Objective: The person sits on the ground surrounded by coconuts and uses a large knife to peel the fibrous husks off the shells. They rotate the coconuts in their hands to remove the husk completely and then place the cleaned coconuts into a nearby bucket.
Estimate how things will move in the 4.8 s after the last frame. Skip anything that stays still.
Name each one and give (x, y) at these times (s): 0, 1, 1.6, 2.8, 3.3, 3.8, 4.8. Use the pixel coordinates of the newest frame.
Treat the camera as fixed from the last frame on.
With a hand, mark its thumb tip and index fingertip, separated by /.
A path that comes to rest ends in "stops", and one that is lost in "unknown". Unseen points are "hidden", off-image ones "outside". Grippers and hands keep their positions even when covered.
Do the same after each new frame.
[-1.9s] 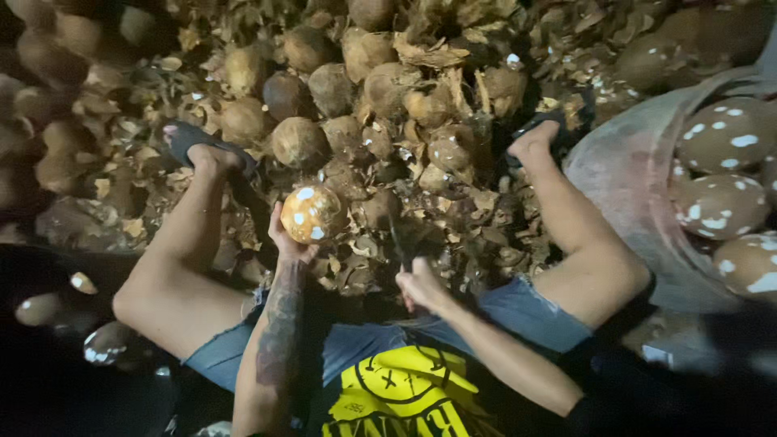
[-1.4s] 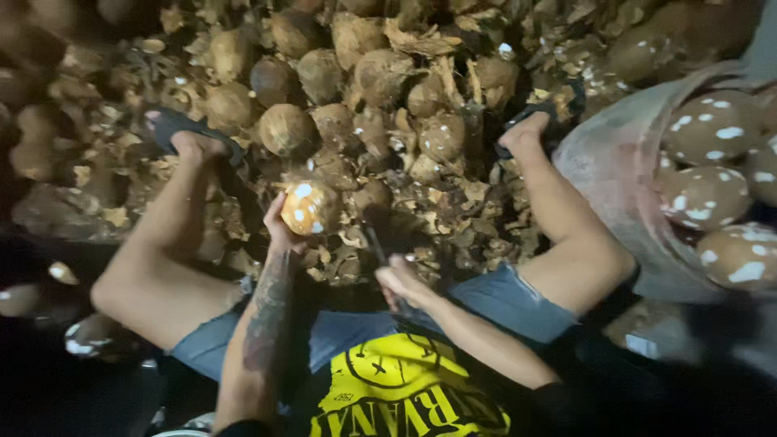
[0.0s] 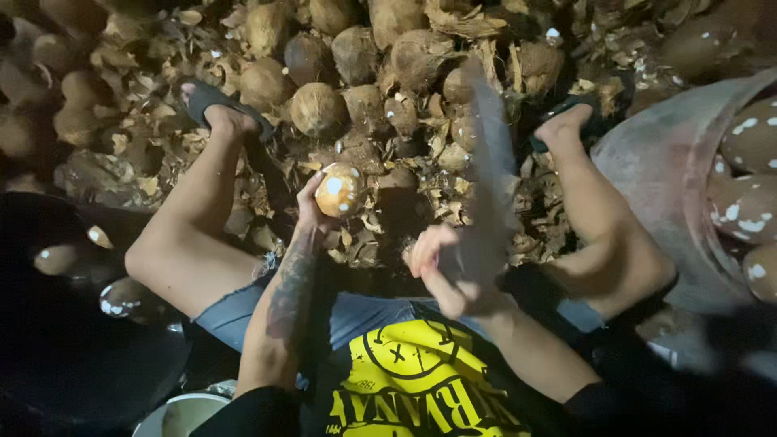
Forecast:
large curved knife: (488, 182) (412, 229) (420, 215) (419, 238) (402, 240) (383, 225) (385, 233)
left hand: (319, 175)/(338, 173) (315, 179)/(342, 176) (313, 173)/(334, 166) (331, 182)/(352, 180) (316, 182)/(338, 175) (312, 178)/(331, 171) (309, 174)/(329, 165)
right hand: (414, 259)/(417, 283) (411, 272)/(416, 286) (415, 254)/(423, 271) (409, 261)/(414, 274) (397, 276)/(406, 295) (387, 272)/(390, 260) (387, 260)/(390, 260)

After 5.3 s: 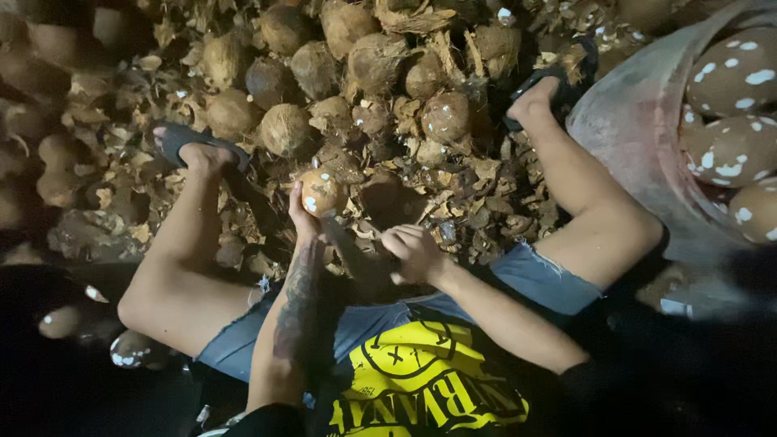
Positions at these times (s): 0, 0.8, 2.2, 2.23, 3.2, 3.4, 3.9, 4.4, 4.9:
orange peeled coconut with white spots: (323, 193) (318, 195) (332, 206) (334, 208) (339, 196) (333, 137) (193, 81) (246, 109) (204, 141)
large curved knife: (352, 249) (375, 221) (403, 201) (403, 197) (514, 231) stops
left hand: (294, 184)/(314, 176) (283, 188)/(300, 182) (302, 183)/(317, 183) (304, 184)/(320, 183) (311, 167)/(324, 167) (285, 117)/(306, 111) (24, 85)/(147, 70) (134, 133)/(223, 118) (86, 197)/(170, 163)
right hand: (380, 269)/(388, 258) (396, 254)/(400, 245) (408, 251)/(414, 244) (411, 242)/(413, 233) (399, 62)/(407, 53) (332, 121)/(333, 105) (150, 135)/(133, 54) (227, 155)/(187, 98) (200, 189)/(159, 143)

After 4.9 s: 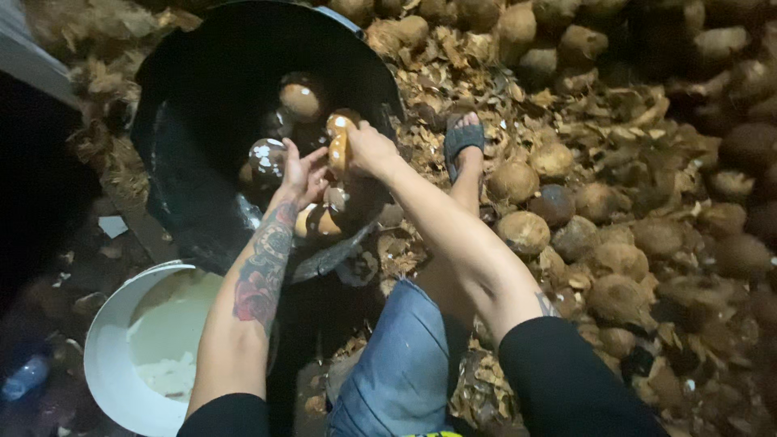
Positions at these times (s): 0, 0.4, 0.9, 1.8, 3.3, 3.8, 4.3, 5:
orange peeled coconut with white spots: (344, 143) (195, 206) stops
large curved knife: (637, 362) (637, 362) (601, 278) (546, 152) (526, 387) (478, 256) (480, 277) (521, 250)
brown fibrous coconut: (522, 234) (522, 234) (522, 234) (377, 197) (421, 238) (421, 240) (424, 242) (423, 231)
left hand: (279, 136)/(335, 147) (218, 140)/(282, 137) (245, 100)/(289, 111) (355, 179)/(336, 185) (391, 218)/(404, 220) (389, 216)/(404, 219) (387, 217)/(406, 222) (380, 209)/(402, 215)
right hand: (348, 178)/(345, 131) (337, 130)/(332, 104) (491, 121)/(494, 114) (512, 205)/(538, 190) (444, 331)/(444, 338) (455, 328)/(460, 336) (448, 316)/(461, 328) (466, 315)/(466, 326)

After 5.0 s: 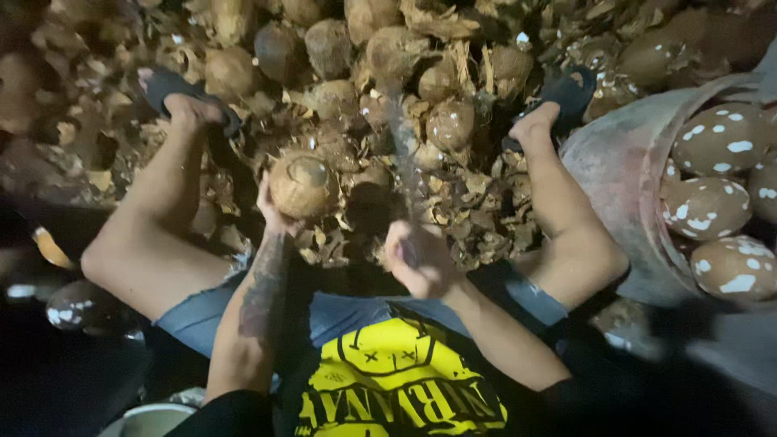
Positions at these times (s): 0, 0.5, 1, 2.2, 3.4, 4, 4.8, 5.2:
large curved knife: (406, 170) (394, 199) (362, 199) (398, 204) (419, 154) (424, 159) (358, 223) (503, 280)
brown fibrous coconut: (302, 186) (297, 176) (300, 184) (313, 199) (304, 190) stops
left hand: (263, 171)/(295, 165) (269, 165)/(288, 156) (263, 183)/(292, 162) (275, 177)/(308, 170) (278, 176)/(305, 174) (268, 177)/(289, 173) (272, 174)/(296, 165) (270, 170)/(296, 164)
right hand: (385, 255)/(389, 265) (390, 252)/(400, 272) (383, 257)/(389, 264) (381, 257)/(389, 264) (391, 245)/(393, 259) (389, 245)/(391, 259) (367, 260)/(372, 265) (395, 251)/(398, 259)

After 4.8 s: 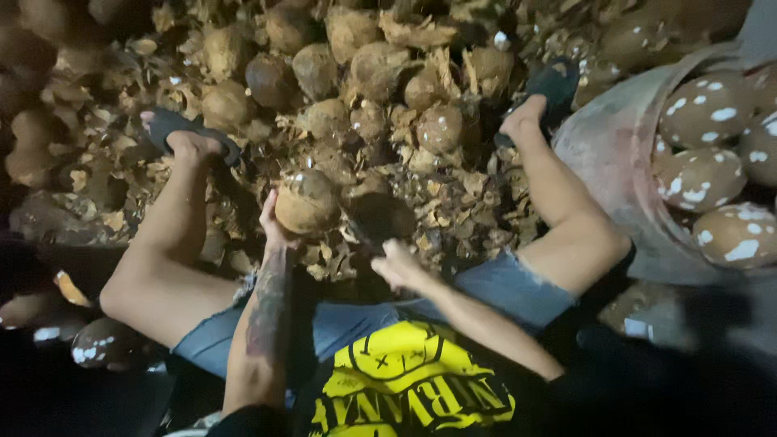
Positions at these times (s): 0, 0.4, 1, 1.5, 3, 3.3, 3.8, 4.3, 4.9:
large curved knife: (361, 231) (507, 271) (496, 297) (410, 161) (375, 235) (469, 264) (409, 177) (369, 184) (394, 190)
right hand: (374, 267)/(379, 271) (397, 254)/(401, 261) (394, 268)/(398, 273) (397, 255)/(401, 267) (377, 270)/(387, 281) (389, 261)/(390, 265) (388, 264)/(391, 270) (386, 271)/(393, 280) (387, 256)/(393, 273)

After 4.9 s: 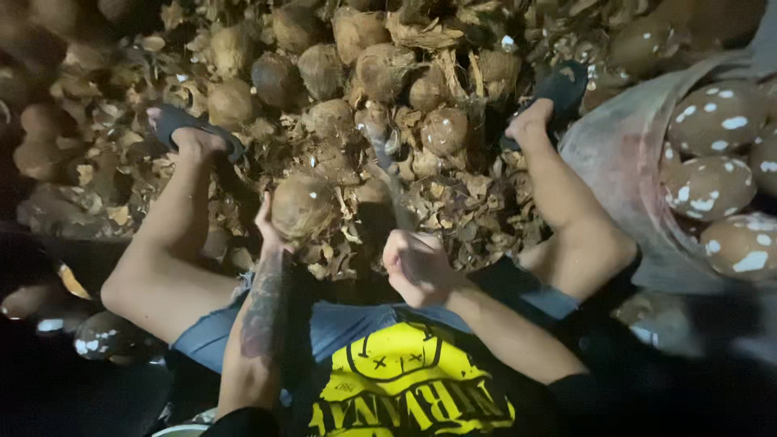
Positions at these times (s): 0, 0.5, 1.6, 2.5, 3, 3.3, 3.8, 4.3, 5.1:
large curved knife: (393, 188) (390, 188) (430, 152) (356, 217) (375, 206) (426, 248) (466, 290) (389, 155) (346, 222)
brown fibrous coconut: (303, 208) (285, 192) (314, 195) (304, 195) (308, 204) (310, 208) (306, 207) (309, 200) (310, 193)
left hand: (266, 191)/(288, 184) (228, 194)/(256, 176) (274, 198)/(298, 185) (280, 184)/(296, 178) (281, 187)/(295, 181) (284, 190)/(297, 189) (274, 188)/(290, 186) (264, 189)/(301, 183) (274, 189)/(292, 178)
right hand: (387, 255)/(393, 272) (391, 253)/(396, 270) (371, 269)/(369, 273) (374, 309)/(386, 324) (399, 264)/(405, 274) (391, 267)/(394, 271) (388, 272)/(392, 271) (383, 255)/(399, 283) (355, 290)/(364, 302)

